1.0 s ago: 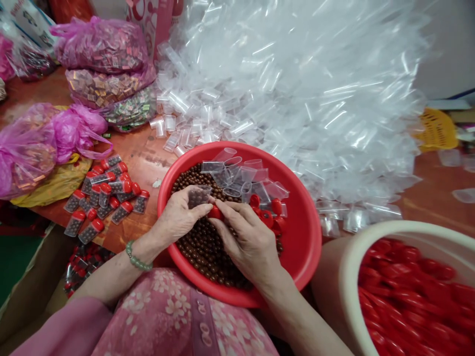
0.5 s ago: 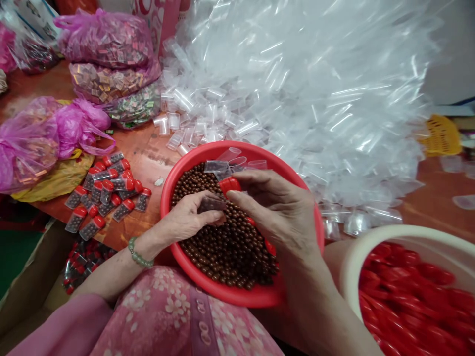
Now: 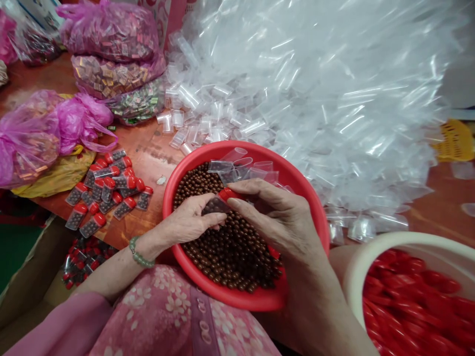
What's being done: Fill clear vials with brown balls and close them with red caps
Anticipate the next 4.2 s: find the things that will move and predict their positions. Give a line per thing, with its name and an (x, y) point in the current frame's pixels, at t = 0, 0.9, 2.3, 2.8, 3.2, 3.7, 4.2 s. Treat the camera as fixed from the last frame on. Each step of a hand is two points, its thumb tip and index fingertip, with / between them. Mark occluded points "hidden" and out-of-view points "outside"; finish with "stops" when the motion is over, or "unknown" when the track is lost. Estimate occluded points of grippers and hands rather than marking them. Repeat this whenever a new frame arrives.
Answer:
clear plastic vial: (215, 207) (212, 205) (205, 227) (110, 251) hidden hidden hidden
red cap: (226, 195) (219, 193) (208, 212) (120, 243) hidden hidden hidden
left hand: (232, 217)/(225, 217) (230, 214)/(222, 216) (207, 199)/(213, 205) (116, 240)/(120, 245) unknown
right hand: (229, 201)/(226, 192) (203, 224)/(213, 181) (199, 233)/(206, 196) (241, 199)/(233, 193) (243, 196)/(236, 195) (237, 195)/(230, 194) (202, 220)/(194, 209)

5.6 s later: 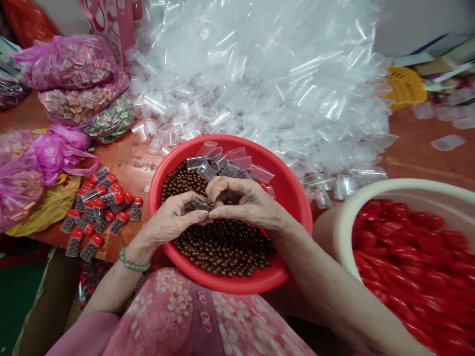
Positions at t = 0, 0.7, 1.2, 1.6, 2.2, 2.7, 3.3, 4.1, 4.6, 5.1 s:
red cap: hidden hidden (250, 186) (260, 184) (214, 204) (212, 205) (214, 195) (217, 189) (205, 189) (219, 197)
left hand: (216, 214)/(212, 210) (219, 216)/(220, 209) (218, 211)/(217, 204) (212, 217)/(206, 201) (215, 217)/(206, 203) (213, 209)/(206, 205) (215, 219)/(219, 210) (216, 219)/(217, 209) (214, 215)/(212, 210) (212, 213)/(210, 212)
right hand: (209, 215)/(216, 206) (242, 197)/(240, 188) (246, 191)/(245, 187) (248, 188)/(256, 183) (224, 198)/(222, 195) (213, 210)/(205, 198) (214, 198)/(214, 189) (217, 194)/(220, 181) (208, 192)/(207, 182) (224, 200)/(213, 194)

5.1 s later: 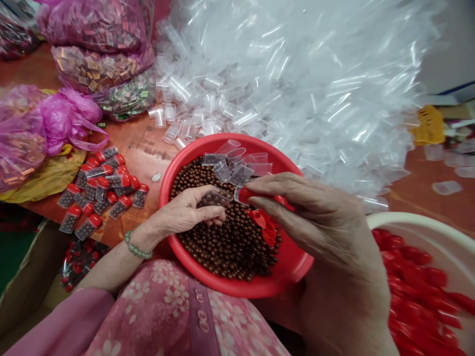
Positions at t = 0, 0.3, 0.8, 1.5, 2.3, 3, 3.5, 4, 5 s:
clear plastic vial: (215, 199) (215, 201) (215, 202) (210, 203) (205, 197) (200, 227) (93, 260) hidden hidden
red cap: (246, 195) (235, 196) (231, 198) (220, 188) (213, 187) (200, 212) (102, 254) hidden hidden
clear plastic vial: hidden hidden hidden hidden hidden hidden (244, 192) (240, 197) (227, 213)
left hand: (232, 211)/(227, 209) (230, 213)/(226, 212) (228, 213)/(225, 214) (229, 216)/(234, 208) (222, 202)/(218, 209) unknown
right hand: (248, 200)/(241, 191) (239, 200)/(231, 193) (240, 202)/(228, 196) (224, 195)/(222, 185) (200, 210)/(209, 174) (195, 232)/(197, 202) (237, 202)/(237, 186) (222, 206)/(214, 209) (226, 228)/(211, 203)

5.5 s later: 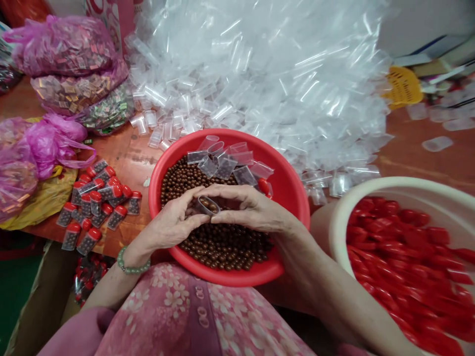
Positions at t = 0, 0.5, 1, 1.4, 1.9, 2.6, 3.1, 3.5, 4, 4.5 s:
clear plastic vial: (206, 206) (204, 204) (204, 206) (196, 207) (201, 198) (193, 203) (183, 194) (187, 197) (189, 199) (198, 205)
red cap: hidden hidden hidden (256, 200) (249, 201) (213, 206) (214, 206) (212, 199) (214, 195) (208, 190)
left hand: (211, 218)/(215, 188) (210, 216)/(214, 213) (209, 214)/(209, 217) (211, 209)/(213, 202) (215, 207)/(214, 200) (215, 207)/(207, 202) (205, 197)/(196, 192) (207, 200)/(200, 194) (209, 206)/(205, 197) (216, 215)/(215, 213)
right hand: (210, 219)/(192, 197) (207, 214)/(197, 200) (214, 217)/(227, 214) (249, 208)/(246, 205) (252, 193)/(248, 187) (214, 211)/(213, 200) (223, 227)/(226, 206) (213, 206)/(207, 191) (215, 198)/(205, 182) (210, 193)/(207, 185)

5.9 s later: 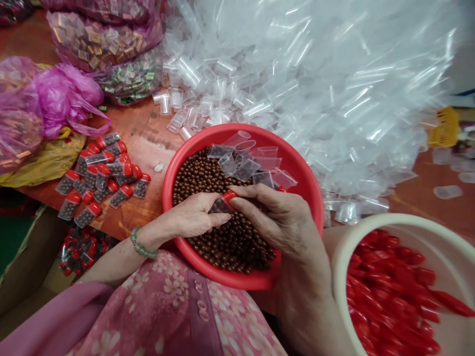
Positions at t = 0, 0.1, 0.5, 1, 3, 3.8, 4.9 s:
red cap: (230, 198) (230, 198) (224, 192) (222, 191) hidden hidden hidden
clear plastic vial: hidden hidden hidden hidden (255, 181) (219, 208) (217, 197)
left hand: (231, 217)/(227, 218) (234, 218)/(227, 217) (250, 218)/(230, 217) (244, 208)/(226, 215) unknown
right hand: (231, 201)/(225, 195) (231, 203)/(224, 194) (202, 216)/(218, 177) (204, 214)/(215, 178) (252, 186)/(252, 181) (216, 216)/(222, 218) (225, 199)/(217, 198)

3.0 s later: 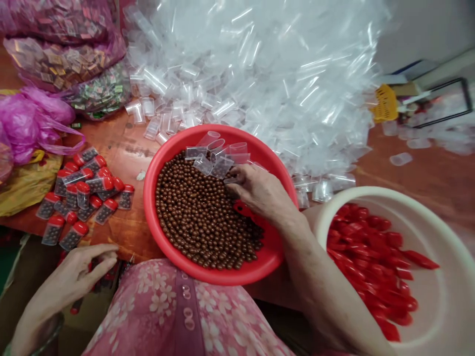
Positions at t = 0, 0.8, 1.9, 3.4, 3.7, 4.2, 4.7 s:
clear plastic vial: (232, 179) (202, 210) (195, 202) (200, 213) (194, 206) (188, 198) (188, 193)
red cap: hidden hidden (251, 185) (251, 185) (251, 185) (253, 182) (267, 179)
right hand: (230, 184)/(230, 180) (201, 218)/(206, 220) (204, 202)/(198, 201) (213, 220)/(205, 217) (205, 215)/(214, 216) (252, 186)/(251, 185) (258, 185)/(254, 172)

